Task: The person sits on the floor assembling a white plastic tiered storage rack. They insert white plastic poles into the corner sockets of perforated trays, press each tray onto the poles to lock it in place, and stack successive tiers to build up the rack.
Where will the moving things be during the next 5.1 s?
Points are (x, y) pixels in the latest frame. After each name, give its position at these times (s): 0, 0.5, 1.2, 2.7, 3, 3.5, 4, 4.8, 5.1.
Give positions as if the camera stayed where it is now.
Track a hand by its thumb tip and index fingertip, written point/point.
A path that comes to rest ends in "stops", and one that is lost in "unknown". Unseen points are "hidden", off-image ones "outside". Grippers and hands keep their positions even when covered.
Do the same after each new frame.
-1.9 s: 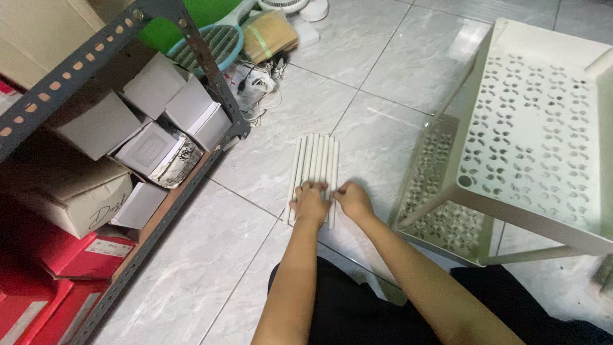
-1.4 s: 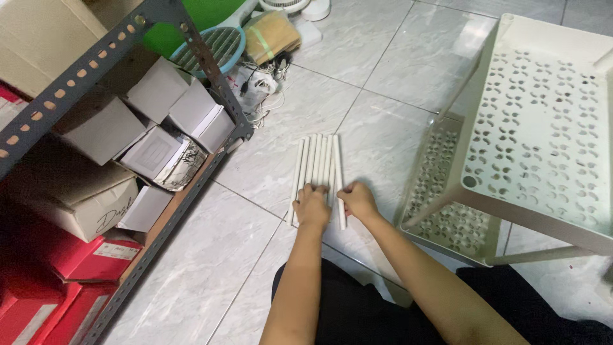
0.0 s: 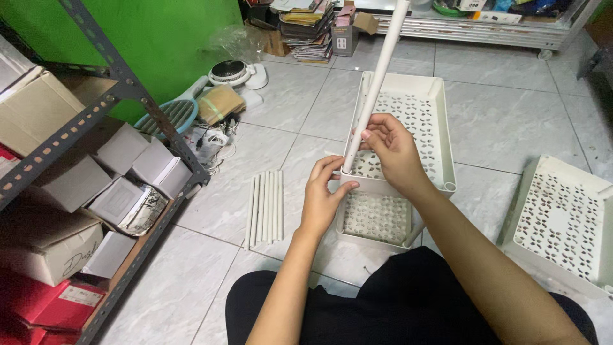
white plastic pole: (375, 86) (347, 99) (351, 102) (348, 106) (350, 105) stops
left hand: (357, 183)/(346, 158) (354, 184)/(345, 163) (355, 186)/(347, 163) (346, 184)/(340, 164) (351, 186)/(340, 165) (354, 187)/(345, 169) (348, 183)/(341, 163) (271, 219)/(272, 211) (278, 224)/(273, 210)
right hand: (364, 133)/(361, 123) (349, 149)/(346, 138) (342, 154)/(341, 146) (333, 122)/(336, 134) (336, 122)/(348, 145) (343, 137)/(355, 141) (333, 136)/(337, 130) (289, 215)/(297, 200) (285, 219)/(293, 208)

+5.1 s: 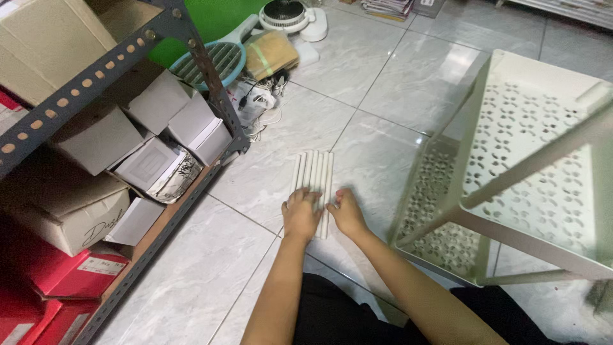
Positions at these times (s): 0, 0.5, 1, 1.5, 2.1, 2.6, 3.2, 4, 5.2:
white plastic pole: (328, 195) (328, 195) (331, 187) (376, 183) outside outside outside outside outside
left hand: (322, 212)/(318, 195) (320, 222)/(318, 200) (317, 214)/(316, 196) (357, 229)/(355, 205) (551, 261)/(570, 235) outside outside (611, 276)/(605, 249) (602, 272)/(594, 250)
right hand: (327, 205)/(337, 194) (326, 206)/(334, 208) (330, 204)/(333, 202) (366, 219)/(374, 203) (598, 224)/outside outside outside outside outside

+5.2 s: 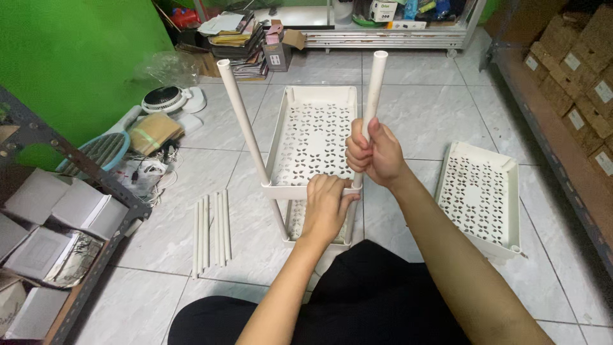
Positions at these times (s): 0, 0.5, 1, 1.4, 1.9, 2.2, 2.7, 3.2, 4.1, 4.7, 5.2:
white plastic tiered rack: (314, 151) (314, 151) (314, 151) (314, 151) (314, 151) (314, 151) (314, 151) (314, 151) (325, 149) (327, 149) (331, 149)
white plastic pole: (245, 123) (245, 123) (245, 123) (245, 123) (245, 123) (245, 123) (245, 123) (245, 123) (226, 84) (229, 75) (234, 58)
white plastic pole: (369, 120) (367, 118) (364, 121) (364, 119) (361, 121) (363, 122) (367, 122) (361, 118) (292, 125) (277, 121) (246, 114)
left hand: (358, 197)/(350, 185) (355, 196)/(350, 183) (359, 198)/(350, 185) (358, 198)/(349, 185) (358, 198)/(349, 184) (358, 198)/(349, 185) (358, 198)/(349, 184) (358, 196)/(346, 184) (307, 193)/(301, 183) (330, 186)/(332, 158) (306, 181)/(319, 161)
right hand: (381, 117)/(368, 147) (354, 138)/(346, 142) (351, 146)/(363, 160) (356, 150)/(369, 158) (354, 131)/(350, 136) (357, 133)/(361, 144) (367, 137)/(372, 146) (365, 134)/(355, 146) (320, 185)/(330, 170) (339, 171)/(341, 152) (332, 175)/(331, 159)

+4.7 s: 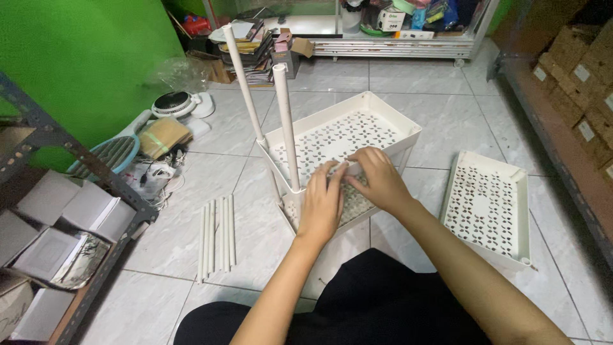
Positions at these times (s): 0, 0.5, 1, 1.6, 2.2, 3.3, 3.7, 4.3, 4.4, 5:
white plastic tiered rack: (337, 156) (341, 156) (333, 160) (329, 158) (321, 154) (321, 155) (326, 155) stops
white plastic pole: (244, 82) (249, 66) (258, 70) (268, 63) (285, 51) (306, 53) (308, 74) stops
white plastic pole: (287, 127) (257, 120) (234, 112) (230, 101) (228, 76) (240, 65) (245, 88) stops
left hand: (340, 193)/(343, 166) (316, 188)/(329, 168) (331, 184)/(333, 171) (322, 178)/(328, 170) (329, 182)/(330, 178) (324, 207)/(321, 193) (271, 203)/(267, 182) (225, 239)/(213, 221) (228, 242)/(216, 222) (234, 252)/(214, 232)
right hand: (349, 178)/(351, 160) (342, 182)/(341, 166) (353, 179)/(360, 175) (367, 187)/(371, 181) (351, 200)/(349, 185) (337, 208)/(337, 191) (291, 207)/(284, 190) (243, 239)/(241, 225) (240, 239)/(240, 225) (235, 244)/(240, 229)

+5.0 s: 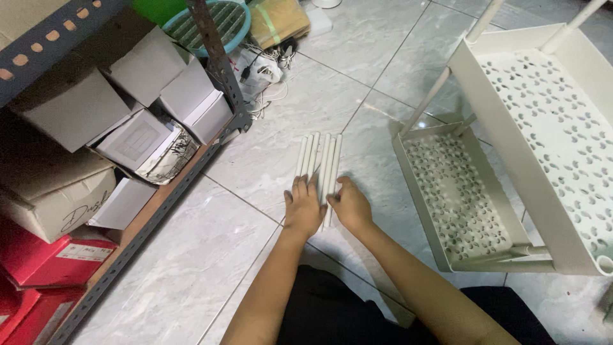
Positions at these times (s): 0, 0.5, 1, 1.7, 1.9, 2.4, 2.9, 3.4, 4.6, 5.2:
white plastic pole: (333, 179) (337, 180) (355, 164) outside outside outside outside outside outside outside
left hand: (326, 208)/(312, 174) (327, 209)/(317, 175) (338, 206)/(328, 169) (543, 254)/(579, 209) (601, 279)/outside (590, 288)/(602, 250) (591, 289)/(595, 261) (599, 292)/(582, 252) (598, 291)/(585, 257) (586, 289)/(574, 253)
right hand: (329, 199)/(340, 182) (333, 198)/(339, 185) (349, 191)/(354, 171) (598, 231)/outside outside outside outside outside outside outside

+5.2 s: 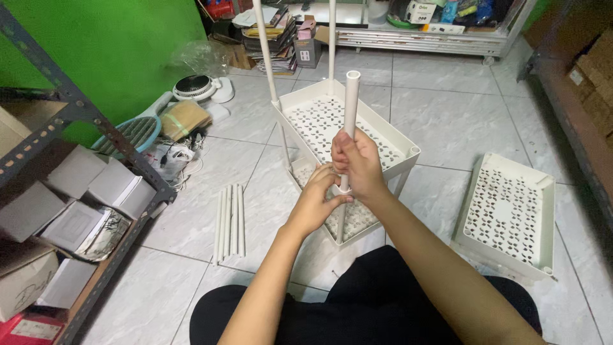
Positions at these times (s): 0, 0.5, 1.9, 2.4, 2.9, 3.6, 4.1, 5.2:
white plastic pole: (331, 42) (331, 42) (350, 36) (354, 37) (378, 37) (400, 40) (430, 49) (410, 66)
white plastic pole: (265, 50) (265, 50) (279, 39) (284, 39) (303, 37) (325, 36) (357, 39) (340, 60)
white plastic pole: (349, 130) (351, 131) (318, 124) (311, 121) (279, 118) (268, 105) (268, 89) (271, 95)
left hand: (351, 202)/(340, 186) (353, 202)/(340, 186) (333, 191)/(320, 173) (365, 194)/(365, 171) (349, 187)/(348, 177) (360, 190)/(354, 177) (345, 188)/(339, 176) (249, 209)/(238, 190)
right hand: (345, 131)/(340, 147) (362, 127)/(356, 152) (355, 183)/(356, 175) (383, 176)/(383, 164) (363, 183)/(371, 178) (370, 201)/(367, 170) (355, 202)/(360, 170) (270, 206)/(268, 180)

